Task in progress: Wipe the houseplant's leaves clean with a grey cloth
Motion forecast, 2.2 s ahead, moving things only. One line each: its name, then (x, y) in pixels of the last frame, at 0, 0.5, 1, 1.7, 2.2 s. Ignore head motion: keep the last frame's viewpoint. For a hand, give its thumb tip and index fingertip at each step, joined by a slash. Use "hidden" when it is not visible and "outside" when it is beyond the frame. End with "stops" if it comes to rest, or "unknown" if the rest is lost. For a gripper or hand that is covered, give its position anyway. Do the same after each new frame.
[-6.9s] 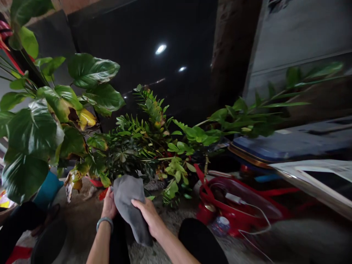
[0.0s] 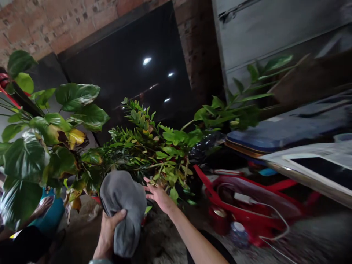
grey cloth: (125, 208) (125, 193) (124, 181) (131, 245) (134, 233)
left hand: (123, 208)/(118, 199) (120, 194)/(118, 184) (123, 186)/(120, 178) (130, 223)/(129, 213) (132, 220)/(131, 214)
right hand: (148, 184)/(144, 179) (146, 203)/(142, 195) (152, 185)/(142, 190) (152, 187)/(143, 190) (152, 187)/(143, 193)

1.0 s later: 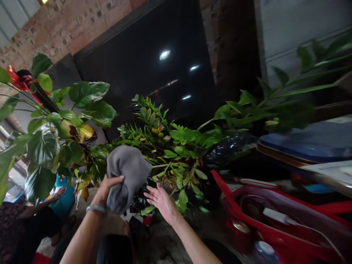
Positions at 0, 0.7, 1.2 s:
grey cloth: (127, 176) (129, 235) (134, 226)
left hand: (125, 179)/(124, 173) (130, 215)/(130, 206) (133, 213)/(133, 208)

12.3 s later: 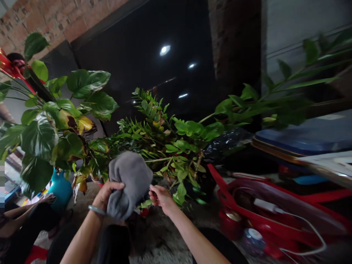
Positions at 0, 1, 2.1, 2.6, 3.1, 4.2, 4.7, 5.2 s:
grey cloth: (129, 183) (130, 189) (137, 210) (150, 210) (144, 202) (116, 192) (116, 188) (120, 180)
left hand: (123, 185)/(127, 181) (125, 188)/(128, 184) (134, 212)/(136, 211) unknown
right hand: (148, 186)/(151, 192) (148, 184)/(151, 191) (152, 193)/(152, 200) (153, 219)/(149, 211) (144, 198)/(146, 195) (117, 187)/(117, 186) (119, 184)/(120, 181) (124, 178)/(125, 177)

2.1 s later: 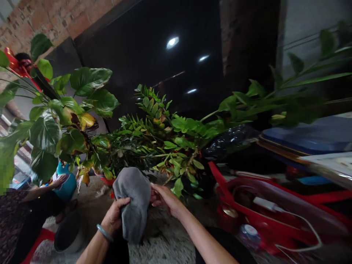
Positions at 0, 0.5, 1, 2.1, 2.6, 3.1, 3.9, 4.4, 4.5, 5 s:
grey cloth: (134, 199) (145, 200) (140, 193) (114, 183) (115, 180) (118, 173) (122, 199) (122, 205) (122, 200) (124, 196)
right hand: (149, 185)/(148, 192) (147, 208)/(145, 202) (140, 189)/(143, 187) (115, 179)/(116, 178) (118, 176)/(119, 173) (122, 171)/(124, 170) (122, 189)/(122, 189) (120, 193)/(119, 192) (120, 192)/(120, 190) (125, 189)/(128, 189)

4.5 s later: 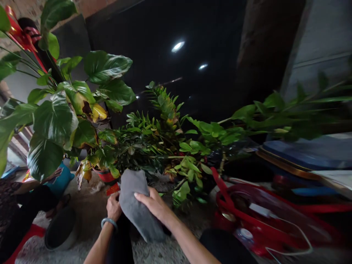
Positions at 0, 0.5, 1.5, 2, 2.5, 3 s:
grey cloth: (138, 203) (139, 199) (147, 214) (147, 213) (141, 173) (144, 166)
left hand: (123, 197)/(125, 198) (122, 198)/(125, 199) (147, 218)/(145, 212) (144, 211)/(145, 212) (142, 170)/(139, 167) (143, 164)/(141, 162)
right hand: (136, 194)/(133, 191) (141, 191)/(141, 191) (151, 217)/(150, 213) (152, 212)/(148, 194) (165, 195)/(156, 187) (157, 194)/(154, 190)

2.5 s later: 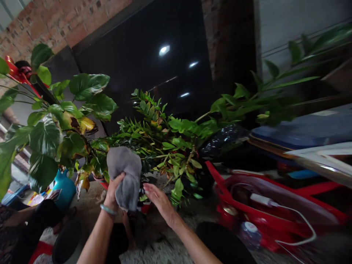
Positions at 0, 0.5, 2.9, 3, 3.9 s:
grey cloth: (125, 175) (127, 168) (101, 167) (106, 169) (117, 172)
left hand: (125, 171)/(124, 169) (125, 166)/(125, 165) (99, 168)/(102, 165) (107, 172)/(109, 171) (116, 175)/(119, 174)
right hand: (146, 192)/(142, 187) (145, 193)/(144, 190) (144, 175)/(141, 178) (148, 173)/(142, 177) (153, 173)/(146, 177)

